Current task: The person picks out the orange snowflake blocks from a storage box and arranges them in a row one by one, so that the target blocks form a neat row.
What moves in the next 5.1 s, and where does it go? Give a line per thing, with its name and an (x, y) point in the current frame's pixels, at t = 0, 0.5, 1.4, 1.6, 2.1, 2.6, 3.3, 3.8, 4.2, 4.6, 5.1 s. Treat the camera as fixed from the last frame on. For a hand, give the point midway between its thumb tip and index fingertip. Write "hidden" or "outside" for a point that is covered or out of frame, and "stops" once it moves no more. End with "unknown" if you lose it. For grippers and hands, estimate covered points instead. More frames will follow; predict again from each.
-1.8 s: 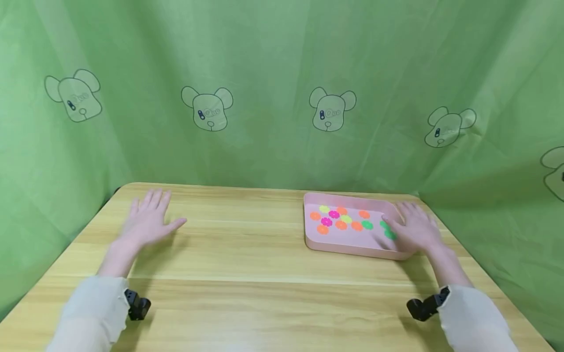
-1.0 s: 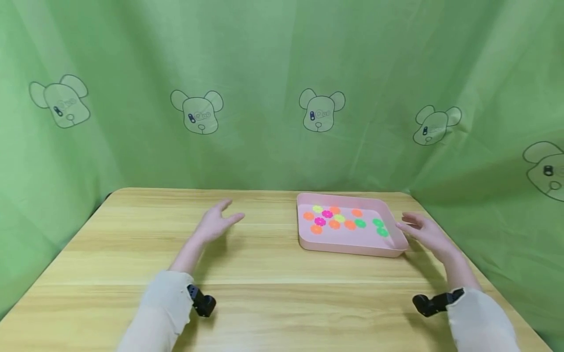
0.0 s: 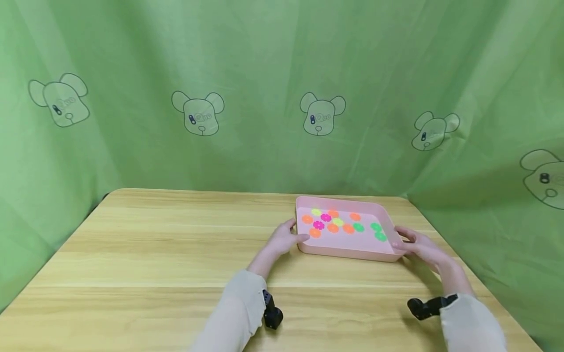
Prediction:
pink storage tray: (347, 229) (345, 229) (318, 234) (313, 235) (295, 238) (280, 241) (275, 248) (277, 258) stops
left hand: (315, 225) (314, 229) (286, 236) (280, 238) (262, 242) (246, 246) (240, 254) (239, 263) (239, 267) (240, 252) (240, 257)
right hand: (405, 234) (405, 238) (380, 242) (376, 243) (359, 244) (346, 246) (343, 255) (348, 265) (350, 268) (346, 242) (314, 220)

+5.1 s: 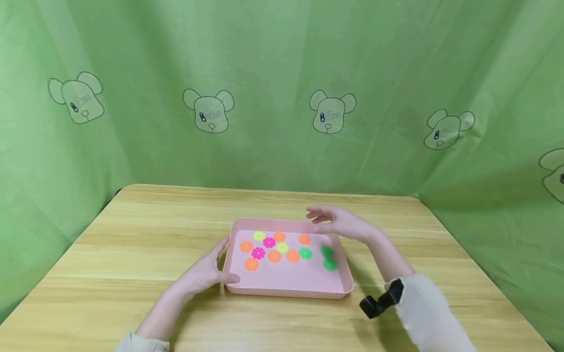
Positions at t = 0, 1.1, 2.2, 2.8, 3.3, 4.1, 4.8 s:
orange snowflake block: (246, 246) (246, 246) (246, 246) (250, 248) (250, 247) (247, 245) (259, 234)
right hand: (322, 218) (262, 231) (261, 246) (261, 246) (262, 246) (262, 240) (273, 228)

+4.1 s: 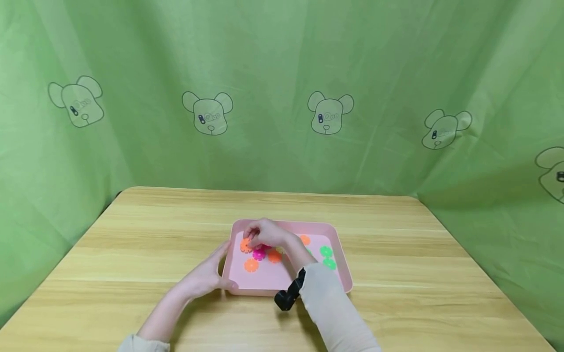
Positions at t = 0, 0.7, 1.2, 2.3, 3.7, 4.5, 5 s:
orange snowflake block: (246, 245) (257, 234) (276, 222) (348, 227) (358, 252) stops
right hand: (261, 241) (273, 228) (292, 219) (363, 224) (371, 249) (372, 235) (350, 216)

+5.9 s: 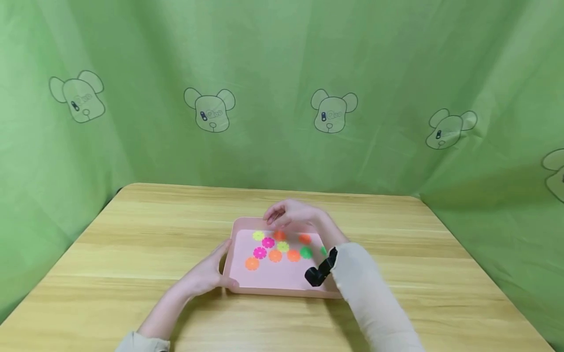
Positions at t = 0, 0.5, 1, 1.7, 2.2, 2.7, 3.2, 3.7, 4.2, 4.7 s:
orange snowflake block: (252, 263) (252, 263) (252, 263) (252, 263) (251, 263) (252, 259) (252, 257) (259, 244) (277, 233) (299, 226)
right hand: (283, 223) (266, 238) (261, 249) (265, 259) (266, 261) (267, 255) (267, 250) (274, 240) (291, 230) (315, 223)

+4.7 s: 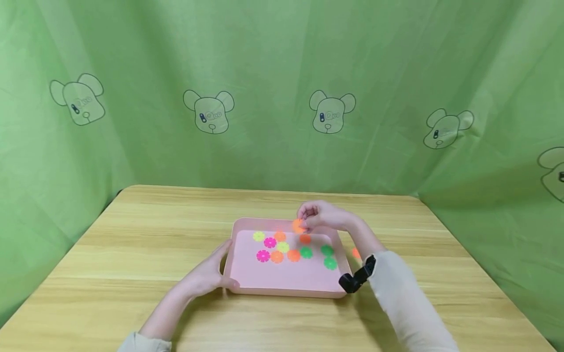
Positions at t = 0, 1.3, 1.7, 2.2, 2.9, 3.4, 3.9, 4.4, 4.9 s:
orange snowflake block: (299, 226) (371, 242) (374, 250) stops
right hand: (314, 223) (385, 240) (388, 247) (384, 249) (383, 250) (384, 250) (387, 241) (373, 223) (344, 214)

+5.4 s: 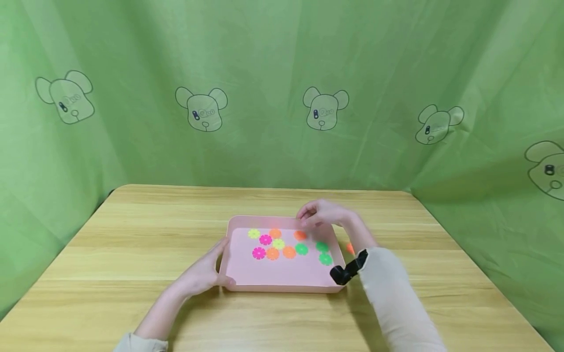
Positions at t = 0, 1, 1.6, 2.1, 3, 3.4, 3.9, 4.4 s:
orange snowflake block: (289, 252) (289, 252) (289, 251) (289, 248) (291, 246) (296, 237) (312, 226) (341, 226)
right hand: (313, 222) (302, 248) (303, 249) (304, 246) (303, 240) (310, 233) (327, 223) (357, 222)

